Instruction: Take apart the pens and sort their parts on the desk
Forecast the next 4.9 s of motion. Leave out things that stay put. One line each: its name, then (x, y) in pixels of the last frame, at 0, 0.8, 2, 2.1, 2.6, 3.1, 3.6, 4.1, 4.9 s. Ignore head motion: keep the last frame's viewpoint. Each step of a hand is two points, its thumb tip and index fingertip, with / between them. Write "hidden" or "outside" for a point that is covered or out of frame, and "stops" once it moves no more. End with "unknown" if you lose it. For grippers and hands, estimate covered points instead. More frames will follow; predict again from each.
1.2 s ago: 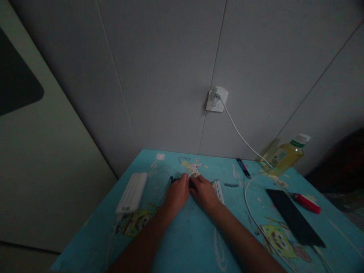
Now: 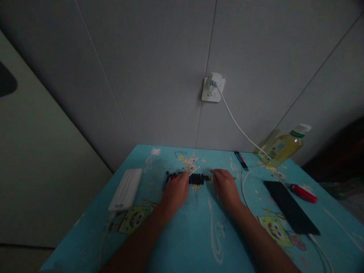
white ink refill: (193, 171) hidden (226, 182) (227, 182) (223, 185) (220, 185) (220, 186) hidden hidden
left hand: (188, 178)/(190, 177) (191, 181)/(194, 176) (191, 182)/(196, 178) (191, 182)/(196, 178) (191, 182)/(196, 179) (192, 183)/(196, 179) (192, 183)/(197, 179) (193, 181)/(196, 179) (196, 180)/(198, 177)
right hand: (216, 177)/(210, 171) (228, 179)/(228, 183) (229, 171)/(229, 175) (228, 173)/(227, 175) (227, 177)/(225, 176) (224, 188)/(225, 189) (224, 188)/(224, 190) (214, 183)/(212, 184) (214, 178)/(212, 181)

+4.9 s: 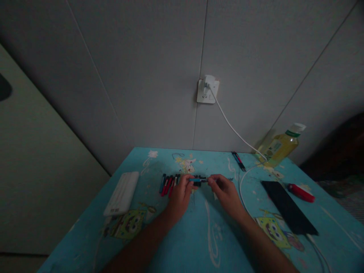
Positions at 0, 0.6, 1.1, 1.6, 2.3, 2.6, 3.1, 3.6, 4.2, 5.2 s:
blue pen barrel: (195, 180) (200, 188) (201, 186) (200, 188) (196, 180) (189, 174) (173, 161) (159, 174) hidden hidden
left hand: (192, 182)/(194, 178) (202, 192)/(203, 191) (200, 189)/(201, 190) (205, 197)/(206, 199) (199, 185)/(200, 191) (194, 184)/(196, 179) (173, 171)/(176, 157) (158, 182)/(164, 173) (159, 183)/(164, 174) (170, 195)/(173, 180)
right hand: (210, 180)/(208, 182) (212, 179)/(209, 175) (219, 174)/(215, 169) (206, 184)/(202, 177) (202, 189)/(198, 188) (207, 183)/(204, 184) (208, 176)/(205, 176) (195, 165)/(193, 166) (194, 169)/(191, 164) (175, 196)/(174, 192)

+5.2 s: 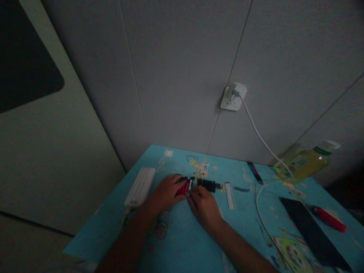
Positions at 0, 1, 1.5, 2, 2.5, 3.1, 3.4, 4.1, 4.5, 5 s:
red pen: (256, 172) (256, 172) (256, 172) (256, 172) (255, 170) (255, 174) (252, 169) (229, 197) (216, 199) (219, 201)
left hand: (185, 196)/(189, 182) (187, 194)/(191, 180) (188, 193)/(193, 181) (192, 196)/(197, 182) unknown
right hand: (190, 197)/(189, 194) (194, 198)/(191, 191) (193, 198)/(190, 192) (230, 171)/(227, 170) (261, 178)/(258, 179) (259, 181)/(258, 177) (257, 174)/(253, 170) (228, 200)/(221, 196) (226, 198)/(224, 209) (227, 200)/(227, 211)

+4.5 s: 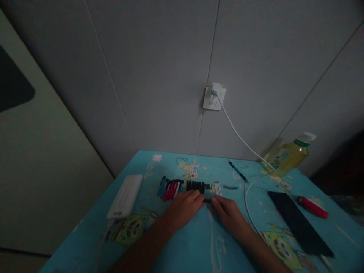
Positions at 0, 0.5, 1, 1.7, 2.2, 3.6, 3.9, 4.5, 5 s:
right hand: (213, 199)/(211, 210) (214, 200)/(214, 212) (216, 199)/(213, 205) (216, 202)/(212, 200) (219, 198)/(216, 196) (244, 187)/(241, 180) (219, 204)/(214, 198) (213, 205)/(209, 205) (214, 206)/(208, 205)

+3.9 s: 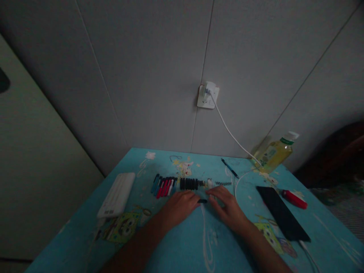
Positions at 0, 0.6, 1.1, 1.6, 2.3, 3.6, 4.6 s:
white ink refill: hidden hidden hidden hidden hidden (202, 194) (184, 170)
black pen grip section: (203, 201) (204, 199) (203, 200) (204, 201) (204, 201) (211, 194) (217, 191)
left hand: (199, 205)/(197, 204) (199, 203)/(196, 203) (198, 203)/(196, 204) (198, 203)/(197, 204) (198, 203)/(197, 203) (192, 201)/(203, 193) (177, 179)/(179, 176)
right hand: (212, 200)/(206, 194) (206, 201)/(202, 201) (206, 202)/(201, 201) (206, 203)/(202, 202) (205, 203)/(201, 203) (211, 198)/(208, 193) (215, 192)/(212, 189)

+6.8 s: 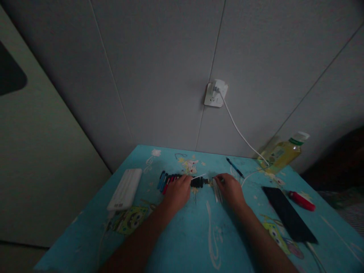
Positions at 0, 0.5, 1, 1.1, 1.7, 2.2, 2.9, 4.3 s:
white ink refill: (198, 177) (199, 178) (200, 179) (200, 180) (211, 181) (221, 188) (218, 190) (219, 190)
left hand: (189, 183)/(192, 183) (190, 184)/(193, 183) (191, 185)/(193, 185) (191, 186)/(193, 185) (197, 192)/(204, 181) (195, 189)/(200, 181) (195, 191)/(200, 185) (196, 192)/(201, 188)
right hand: (217, 178)/(217, 179) (214, 182)/(212, 182) (213, 183)/(212, 184) (213, 183)/(212, 184) (215, 179)/(210, 182) (220, 181)/(219, 184) (219, 189)/(216, 185) (223, 199)/(217, 188)

